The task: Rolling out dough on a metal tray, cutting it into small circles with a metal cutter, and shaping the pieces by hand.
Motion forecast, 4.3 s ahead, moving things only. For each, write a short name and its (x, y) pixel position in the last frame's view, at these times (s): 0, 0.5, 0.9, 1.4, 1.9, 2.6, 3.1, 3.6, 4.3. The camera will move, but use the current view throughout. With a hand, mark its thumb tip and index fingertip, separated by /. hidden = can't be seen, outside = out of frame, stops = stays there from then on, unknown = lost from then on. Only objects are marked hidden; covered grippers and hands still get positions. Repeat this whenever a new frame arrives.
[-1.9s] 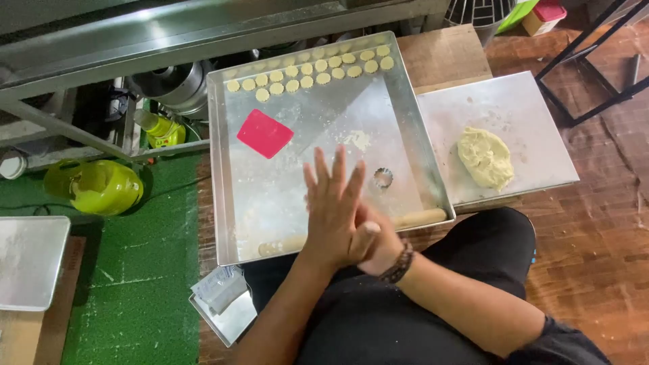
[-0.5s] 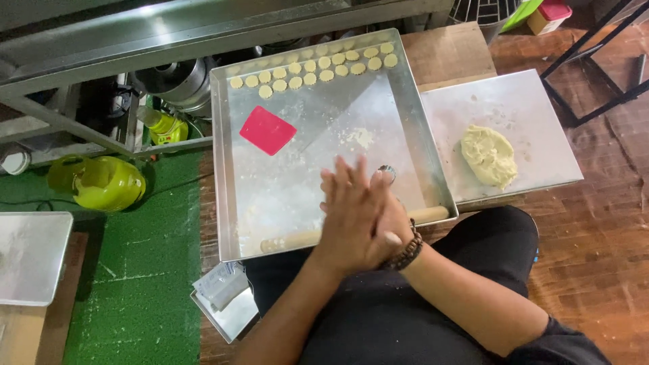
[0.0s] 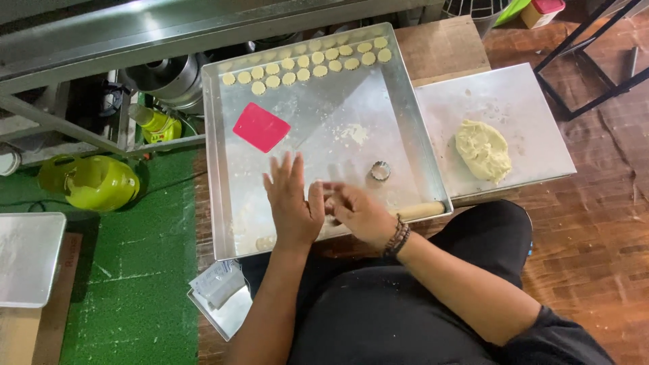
wooden rolling pin: (350, 226) (350, 226) (347, 226) (341, 218) (345, 204) (344, 201) (341, 186) (339, 175) (343, 190)
fluted metal cutter: (380, 170) (380, 170) (389, 159) stops
small piece of dough: hidden (351, 196) (356, 195) (356, 195) (356, 195) (356, 192) (355, 191) (353, 183) (356, 191)
left hand: (318, 185)/(300, 155) (334, 229)/(335, 226) (333, 230)/(337, 220) (333, 223)/(330, 219) (334, 213)/(331, 206) (338, 184)/(323, 174) (335, 160)/(321, 152) (330, 145)/(318, 139) (339, 173)/(325, 164)
right hand: (326, 201)/(320, 182) (349, 206)/(342, 183) (374, 195)/(370, 187) (375, 216)/(371, 207) (373, 186)/(377, 189) (367, 180)/(368, 159) (363, 159)/(369, 141) (362, 144)/(368, 129) (364, 172)/(371, 150)

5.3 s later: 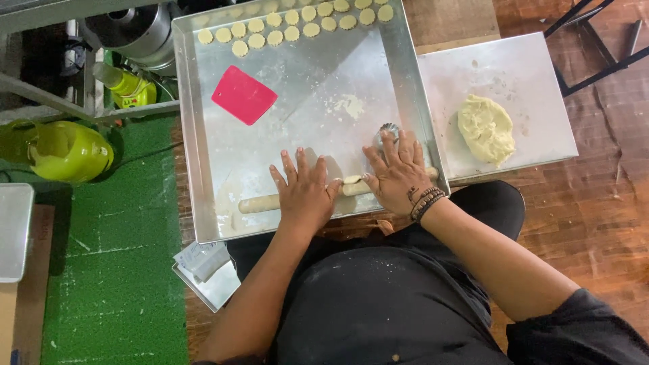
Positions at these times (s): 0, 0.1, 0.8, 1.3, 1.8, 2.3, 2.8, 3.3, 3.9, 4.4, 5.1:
wooden rolling pin: (339, 191) (339, 191) (335, 174) (333, 157) (332, 151) (333, 162) (334, 173) (336, 183) (338, 194) (338, 194) (336, 179)
small piece of dough: (352, 180) (352, 181) (348, 169) (346, 158) (345, 152) (348, 165) (349, 169) (351, 179) (351, 189) (351, 190) (352, 175)
left hand: (338, 178)/(323, 160) (339, 179)/(323, 161) (332, 149)/(315, 131) (325, 122)/(309, 108) (322, 114)/(306, 100) (329, 136)/(316, 122) (332, 153)/(319, 138) (337, 169)/(320, 151) (339, 188)/(324, 166) (343, 199)/(329, 164) (347, 164)/(320, 136)
right hand: (364, 177)/(366, 150) (363, 178)/(367, 151) (358, 146)/(363, 120) (356, 118)/(365, 95) (360, 107)/(367, 86) (358, 133)/(367, 110) (360, 149)/(368, 125) (363, 165)/(369, 139) (365, 182)/(370, 152) (364, 201)/(364, 156) (352, 163)/(371, 125)

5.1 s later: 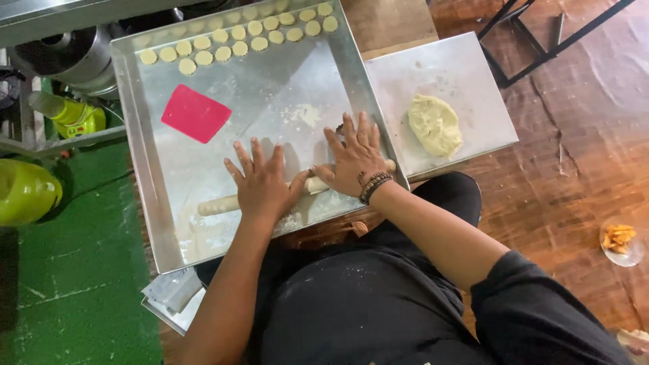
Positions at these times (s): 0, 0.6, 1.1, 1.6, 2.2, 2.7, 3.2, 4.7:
wooden rolling pin: (299, 188) (295, 174) (294, 169) (295, 176) (301, 191) (303, 200) (296, 178) (295, 177)
small piece of dough: (315, 181) (308, 173) (306, 169) (308, 179) stops
left hand: (308, 171)/(279, 146) (290, 143)/(272, 128) (285, 137)/(268, 123) (292, 148)/(273, 130) (300, 176)/(280, 156) (304, 195)/(285, 172) (286, 149)/(268, 132) (290, 152)/(272, 137)
right hand: (313, 170)/(328, 131) (303, 158)/(312, 119) (301, 163)/(303, 115) (311, 192)/(301, 125) (316, 205)/(310, 154) (320, 211)/(310, 166) (301, 155)/(299, 123) (309, 150)/(315, 122)

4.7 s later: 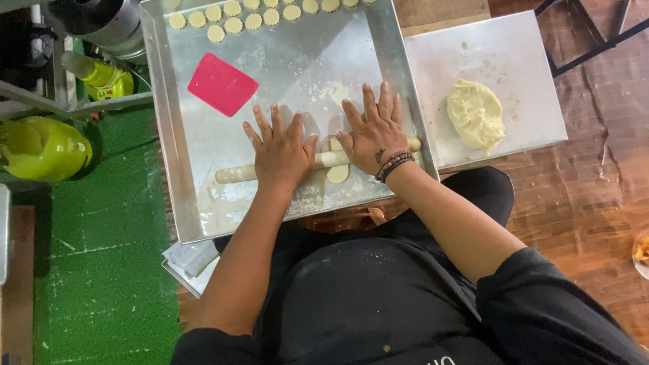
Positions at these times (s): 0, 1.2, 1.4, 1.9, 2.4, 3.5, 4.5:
wooden rolling pin: (319, 160) (324, 177) (324, 180) (326, 188) (329, 204) (328, 202) (327, 193)
fluted metal cutter: (374, 116) (374, 116) (374, 116) (374, 116) (374, 116) (336, 166) (337, 163)
left hand: (316, 134)/(299, 116) (325, 168)/(308, 146) (326, 174)/(311, 150) (333, 196)/(314, 165) (329, 202)/(323, 191) (322, 201)/(318, 192) (309, 206)/(307, 193)
right hand: (337, 134)/(345, 104) (346, 164)/(348, 134) (347, 171)/(349, 140) (348, 193)/(354, 156) (358, 147)/(362, 131) (335, 182)/(331, 147) (372, 189)/(364, 171)

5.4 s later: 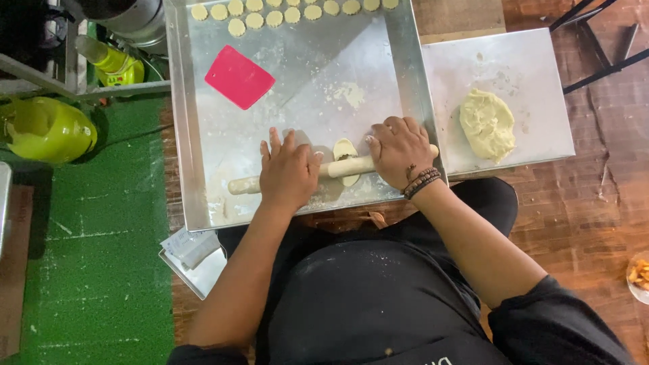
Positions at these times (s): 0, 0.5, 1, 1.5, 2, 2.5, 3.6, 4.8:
wooden rolling pin: (334, 169) (334, 158) (335, 169) (335, 165) (333, 157) (333, 159) (337, 170) (339, 199)
left hand: (322, 154)/(308, 153) (319, 131)/(305, 123) (326, 155)/(309, 141) (325, 147)/(307, 133) (319, 129)/(301, 117) (323, 137)/(303, 121) (325, 159)/(308, 141) (329, 182)/(314, 155)
right hand: (369, 141)/(375, 132) (363, 122)/(372, 106) (366, 144)/(373, 127) (365, 136)/(373, 121) (362, 117)/(373, 100) (364, 127)/(374, 112) (365, 145)/(377, 129) (365, 174)/(363, 145)

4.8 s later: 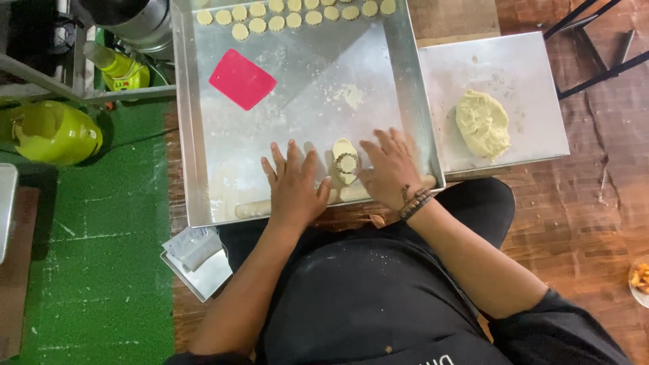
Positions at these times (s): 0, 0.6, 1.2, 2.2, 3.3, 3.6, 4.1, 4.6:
fluted metal cutter: (347, 163) (366, 140) hidden (376, 138) stops
pink plastic scraper: (242, 79) (242, 79) (242, 79) (242, 79) (249, 78) (255, 87) (265, 106) (269, 111)
small piece of dough: (346, 161) (346, 161) (343, 163) (378, 169) (394, 147) (396, 147) (390, 151) (387, 153)
left hand: (328, 180)/(313, 154) (327, 181)/(312, 161) (322, 181)/(312, 165) (320, 179)/(311, 168) (271, 101)/(255, 93) (282, 99)/(238, 84) (265, 121)/(229, 87) (278, 123)/(240, 96)
right hand: (363, 173)/(361, 145) (355, 150)/(367, 128) (346, 145)/(343, 146) (388, 143)/(383, 132) (373, 164)/(368, 158) (376, 165)/(371, 159) stops

